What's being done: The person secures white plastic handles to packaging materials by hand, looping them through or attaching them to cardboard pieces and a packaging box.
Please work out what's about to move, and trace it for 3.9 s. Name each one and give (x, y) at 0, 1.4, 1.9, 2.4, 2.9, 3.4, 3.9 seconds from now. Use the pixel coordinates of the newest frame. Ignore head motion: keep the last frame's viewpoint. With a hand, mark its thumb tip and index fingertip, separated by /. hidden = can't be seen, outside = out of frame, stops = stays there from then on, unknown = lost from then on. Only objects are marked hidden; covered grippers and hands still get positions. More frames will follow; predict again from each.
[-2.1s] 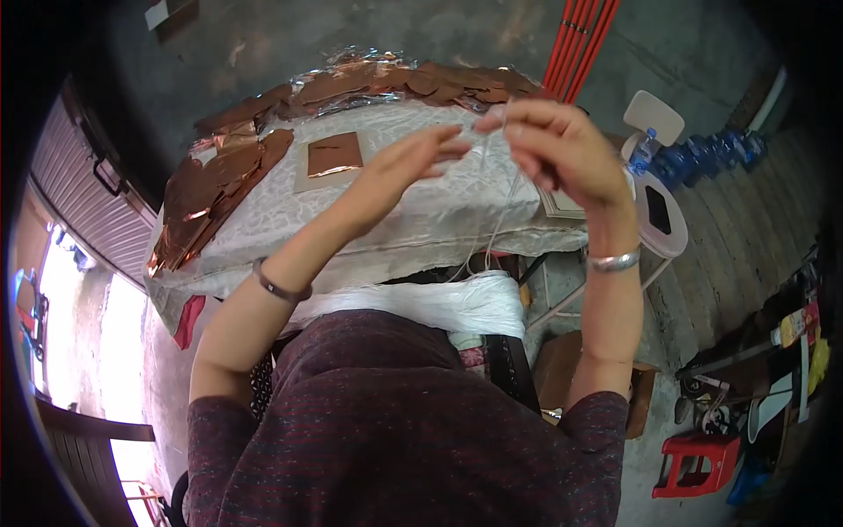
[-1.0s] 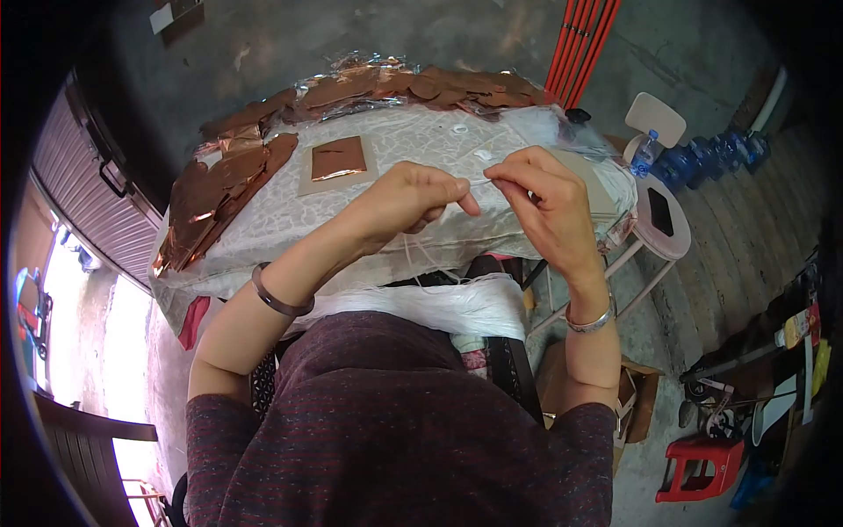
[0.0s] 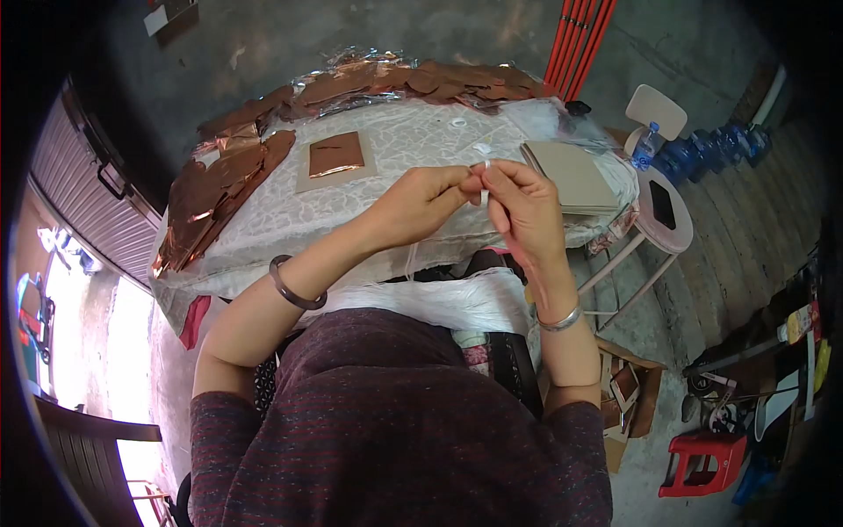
white string handle: (485, 184) (488, 190) (489, 191) (483, 197) (461, 224) (459, 220) (465, 213)
left hand: (469, 190)/(470, 199) (481, 212)/(481, 222) (473, 211)/(472, 215) (465, 205)/(473, 208) (457, 233)/(474, 201) (453, 223)/(460, 210) (452, 215)/(451, 215)
right hand: (491, 176)/(475, 173) (494, 197)/(483, 190) (495, 199)/(482, 191) (490, 203)/(474, 191) (470, 219)/(461, 219) (459, 230)/(453, 223) (472, 217)/(474, 204)

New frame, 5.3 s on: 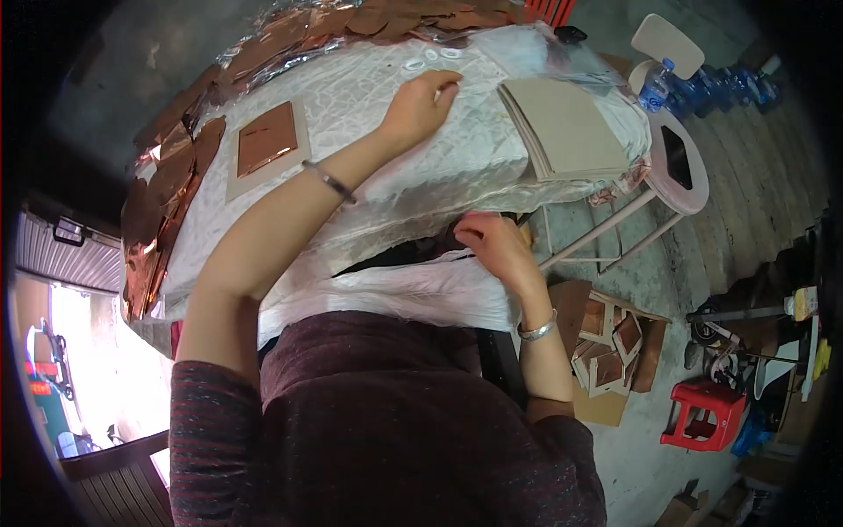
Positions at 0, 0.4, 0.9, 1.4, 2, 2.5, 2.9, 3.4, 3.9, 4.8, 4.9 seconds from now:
large skein of white string: (402, 290) (417, 292) (428, 301) (406, 287) (400, 271) (403, 267) (405, 266) (430, 256) (447, 273) (381, 366) (381, 366)
white string handle: hidden hidden hidden hidden hidden hidden hidden (587, 237) (633, 258) (590, 225) (588, 165)
left hand: (459, 96)/(460, 84) (411, 318)/(410, 308) (428, 291)/(429, 272) (429, 234)/(428, 215) (465, 264)/(460, 253) (457, 305)/(458, 293) (460, 351)/(450, 334) (461, 335)/(461, 312) (545, 293)/(550, 280) (625, 207)/(612, 195) (550, 167)/(544, 177)
right hand: (468, 229)/(466, 225) (470, 290)/(469, 283) (485, 328)/(484, 321) (500, 341)/(503, 329) (497, 330)/(499, 320) (518, 291)/(518, 284) (501, 241)/(503, 236) (629, 230)/(625, 227) (737, 272)/(735, 265) (625, 217)/(597, 214) (639, 180)/(612, 184)

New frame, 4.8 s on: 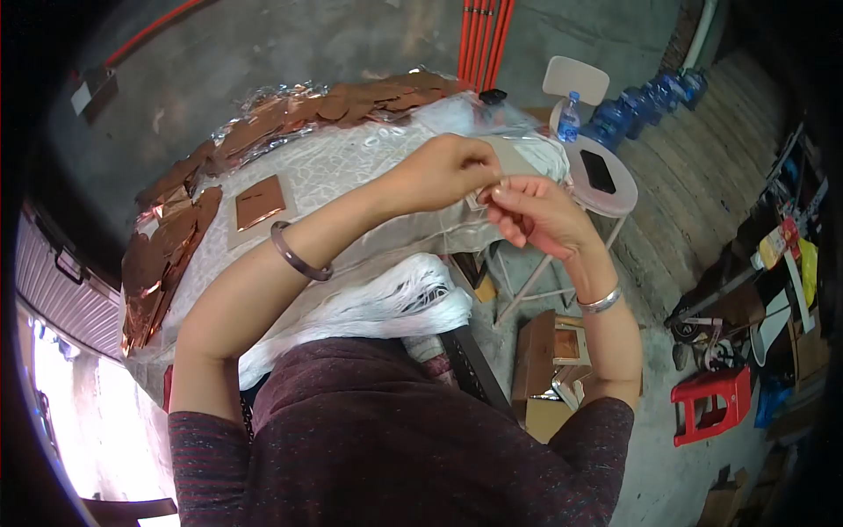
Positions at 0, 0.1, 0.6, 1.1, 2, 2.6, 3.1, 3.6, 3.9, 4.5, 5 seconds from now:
white string handle: (485, 198) (469, 160) (394, 171) (433, 187) (443, 199) (430, 223) (428, 231) (423, 227) (421, 236) (395, 234) (403, 227)
left hand: (499, 176)/(495, 177) (448, 167)/(450, 179) (376, 129)/(428, 167) (422, 203)/(429, 222) (434, 235)/(439, 242) (417, 229)/(426, 225) (418, 238)/(429, 220) (410, 234)/(414, 229) (410, 242)/(422, 241) (400, 238)/(400, 227) (391, 219)/(392, 239)
right hand: (503, 184)/(490, 192) (497, 154)/(486, 165) (415, 138)/(403, 123) (443, 166)/(430, 163) (449, 204)/(433, 198) (442, 229)/(430, 229) (436, 236)/(432, 226) (437, 234)/(432, 222) (436, 230)/(429, 221) (415, 246)/(414, 239) (429, 232)/(429, 221)

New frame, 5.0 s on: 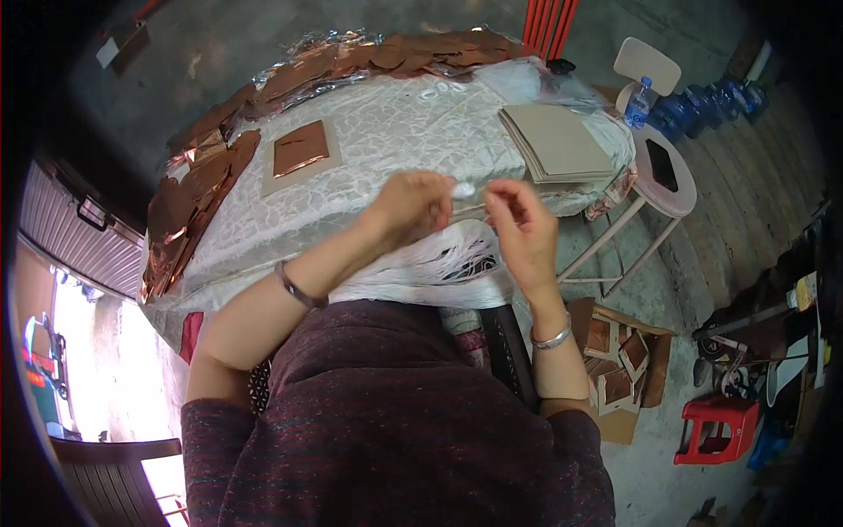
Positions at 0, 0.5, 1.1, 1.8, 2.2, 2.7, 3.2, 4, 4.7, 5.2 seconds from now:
large skein of white string: (415, 274) (415, 274) (410, 268) (410, 266) (410, 267) (407, 269) (404, 264) (442, 291) (417, 268) (417, 268)
white string handle: hidden hidden hidden hidden (486, 262) (490, 262) (502, 265) (582, 236) (611, 232) (670, 240)
left hand: (450, 180)/(449, 203) (454, 99)/(448, 98) (462, 337)/(467, 319) (470, 314)/(473, 306) (468, 316)/(469, 309) (466, 318)/(466, 310) (489, 274)/(492, 263) (519, 242)/(515, 240) (558, 185)/(557, 182) (667, 199)/(661, 193)
right hand: (493, 201)/(493, 188) (549, 191)/(547, 178) (505, 286)/(513, 289) (521, 248)/(524, 248) (500, 257)/(502, 257) (506, 258)/(508, 257) (515, 256)/(517, 257) (655, 227)/(651, 217) (710, 350)/(713, 345) (730, 264)/(720, 246)

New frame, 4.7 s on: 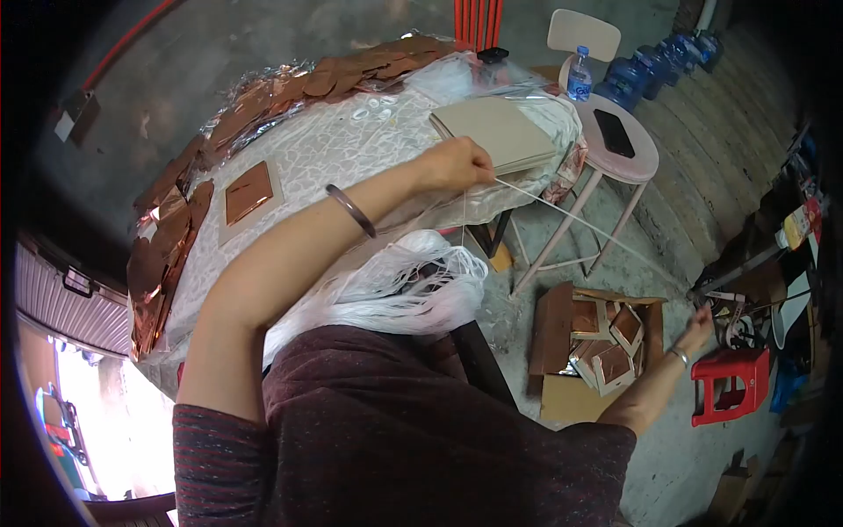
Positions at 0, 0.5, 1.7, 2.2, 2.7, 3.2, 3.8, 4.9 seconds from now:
white string handle: (566, 213) (605, 215) (238, 118) (311, 215) (339, 225) (340, 251) (384, 234) (413, 197)
left hand: (488, 180)/(489, 176) (591, 171)/(586, 165) (236, 185)/(246, 161) (285, 215)/(322, 241) (309, 252)/(316, 244) (304, 223)/(306, 216) (370, 254)/(380, 257) (401, 242)/(400, 246)
right hand: (701, 312)/(703, 306) (695, 223)/(681, 206) (257, 53)/(241, 93) (335, 196)/(315, 179) (373, 201)/(360, 191) (361, 266)/(358, 272) (398, 218)/(388, 219) (416, 207)/(399, 208)

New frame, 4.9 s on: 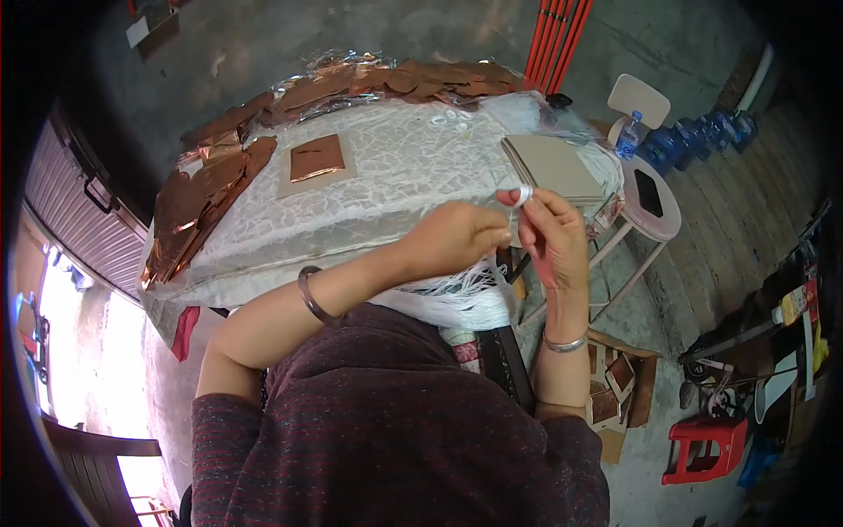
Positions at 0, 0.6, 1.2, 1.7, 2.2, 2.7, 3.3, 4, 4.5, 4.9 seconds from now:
white string handle: (523, 196) (492, 215) (502, 213) (493, 229) (493, 221) (488, 217) (486, 221) (486, 236) (480, 228) hidden
left hand: (502, 229)/(495, 234) (486, 200)/(482, 197) (490, 222)/(502, 201) (486, 232)/(487, 217) (481, 231)/(478, 220) (480, 222)/(481, 212) (485, 229)/(491, 206) (481, 229)/(488, 239) (477, 213)/(478, 219) (434, 165)/(434, 174)
right hand: (527, 204)/(512, 201) (496, 220)/(488, 212) (511, 219)/(501, 220) (487, 240)/(488, 230) (497, 228)/(498, 216) (500, 224)/(498, 215) (497, 224)/(502, 209) (498, 227)/(494, 217) (489, 229)/(489, 222) (544, 212)/(540, 203)

